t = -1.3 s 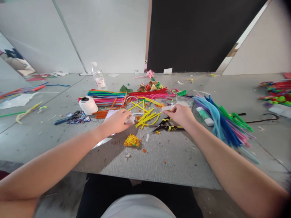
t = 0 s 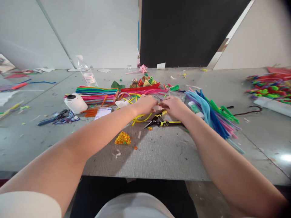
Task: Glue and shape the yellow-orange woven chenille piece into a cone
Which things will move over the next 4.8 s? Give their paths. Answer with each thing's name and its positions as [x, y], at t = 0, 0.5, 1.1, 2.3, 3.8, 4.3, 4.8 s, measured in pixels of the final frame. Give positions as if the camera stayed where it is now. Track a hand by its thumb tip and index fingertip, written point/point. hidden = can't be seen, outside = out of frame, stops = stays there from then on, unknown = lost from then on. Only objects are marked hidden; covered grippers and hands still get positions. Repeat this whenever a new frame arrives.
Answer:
small white glue bottle: [158, 107] [145, 116] [142, 119] [138, 121] [52, 121] stops
bunch of short yellow pipe cleaners: [141, 117] [141, 117] [141, 117] [141, 117] [136, 116] [137, 118] [140, 86]
left hand: [154, 110]/[156, 107] [146, 120]/[144, 116] [144, 121]/[143, 121] [142, 124]/[140, 119] [30, 108]/outside [128, 110]/[127, 109] [123, 106]/[123, 103]
right hand: [164, 106]/[160, 107] [162, 99]/[160, 99] [153, 106]/[153, 106] [151, 114]/[152, 113] [142, 119]/[139, 116] [142, 117]/[141, 117] [136, 88]/[134, 92]

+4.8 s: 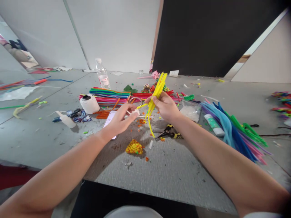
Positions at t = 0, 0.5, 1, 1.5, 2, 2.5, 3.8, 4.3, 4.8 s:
bunch of short yellow pipe cleaners: [156, 94] [164, 84] [170, 83] [160, 89] [161, 87] [144, 107] [173, 89] [143, 111] [138, 115]
left hand: [137, 113]/[136, 110] [141, 108]/[142, 106] [142, 111]/[143, 117] [144, 115]/[143, 119] [138, 116]/[141, 114] unknown
right hand: [152, 96]/[149, 100] [158, 88]/[157, 91] [163, 84]/[164, 86] [152, 93]/[155, 94] [154, 90]/[156, 93] [139, 104]/[137, 105] [166, 85]/[167, 87] [139, 107]/[139, 111] [139, 100]/[139, 117]

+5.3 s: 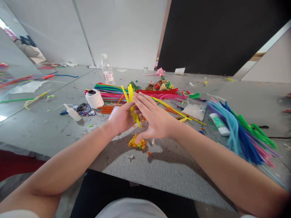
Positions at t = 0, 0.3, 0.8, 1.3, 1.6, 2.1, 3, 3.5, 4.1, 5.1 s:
bunch of short yellow pipe cleaners: [133, 106] [129, 109] [132, 104] [146, 108] [153, 105] [150, 106] [151, 107] [148, 105] [148, 114] [129, 101]
left hand: [136, 101]/[136, 103] [137, 101]/[136, 102] [143, 108]/[142, 104] [153, 121]/[149, 122] [146, 110]/[148, 115] [139, 109]/[143, 109] [138, 111]/[137, 108] [138, 109]/[137, 108] [151, 122]/[148, 120] [138, 107]/[141, 110]
right hand: [135, 142]/[132, 98] [134, 136]/[130, 99] [130, 136]/[129, 105] [145, 97]/[152, 83] [155, 90]/[159, 83] [157, 88]/[158, 93] [177, 85]/[158, 95] [172, 87]/[154, 93] [156, 86]/[156, 104] [137, 114]/[138, 117]

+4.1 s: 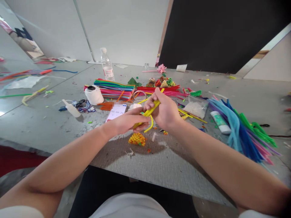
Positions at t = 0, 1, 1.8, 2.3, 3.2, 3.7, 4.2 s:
bunch of short yellow pipe cleaners: [149, 111] [129, 98] [139, 98] [141, 97] [138, 96] [136, 94] [140, 96]
single bent yellow pipe cleaner: [152, 124] [152, 124] [153, 118] [147, 96] [153, 96] [149, 98] [149, 98]
left hand: [152, 119]/[149, 118] [139, 104]/[142, 107] [143, 108]/[143, 109] [148, 110]/[144, 112] [145, 108]/[143, 111] [141, 105]/[139, 108] [144, 107]/[142, 111]
right hand: [159, 82]/[158, 100] [138, 111]/[138, 114] [151, 115]/[156, 114] [141, 100]/[148, 99] [151, 94]/[157, 95] [152, 98]/[152, 93] [142, 106]/[144, 98]

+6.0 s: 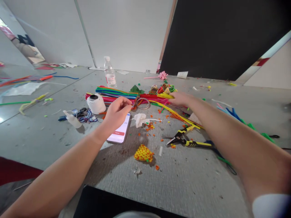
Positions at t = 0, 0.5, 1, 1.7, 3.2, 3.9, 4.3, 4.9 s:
yellow-orange woven chenille piece: [144, 154] [144, 154] [144, 154] [144, 154] [145, 141] [146, 140] [144, 139] [142, 138]
bunch of short yellow pipe cleaners: [165, 96] [170, 104] [175, 103] [177, 106] stops
left hand: [131, 106]/[131, 106] [132, 106]/[131, 108] [129, 104]/[128, 106] [129, 125]/[119, 113] [130, 126]/[120, 111] [143, 140]/[145, 141] [140, 137]/[142, 139] [143, 138]/[143, 128]
right hand: [167, 102]/[168, 99] [174, 108]/[176, 106] [175, 102]/[177, 100] [153, 127]/[155, 126] [145, 147]/[143, 130] [153, 144]/[155, 149] [164, 143]/[169, 150] [178, 142]/[174, 130]

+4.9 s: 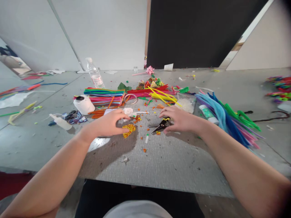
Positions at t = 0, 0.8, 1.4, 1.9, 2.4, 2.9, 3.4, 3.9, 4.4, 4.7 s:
yellow-orange woven chenille piece: [129, 130] [137, 99] [135, 103] stops
crumpled white tissue: [128, 111] [128, 111] [128, 111] [128, 111] [128, 111] [128, 111] [128, 111] [128, 110] [124, 106] [124, 106]
clear zip bag of white beads: [186, 104] [184, 104] [184, 104] [191, 100] [208, 93] [134, 146] [125, 159] [103, 159] stops
black and yellow pliers: [164, 125] [164, 125] [164, 125] [164, 125] [164, 125] [164, 125] [164, 125] [164, 125] [169, 122] [183, 119]
left hand: [129, 129]/[130, 121] [138, 106]/[139, 95] [128, 106]/[127, 106] [138, 135]/[139, 135] [126, 158]/[127, 160] [114, 134]/[116, 138] [117, 169]/[118, 158] [100, 160]/[102, 157] stops
right hand: [163, 129]/[159, 119] [171, 114]/[174, 112] [187, 99]/[191, 97] unknown

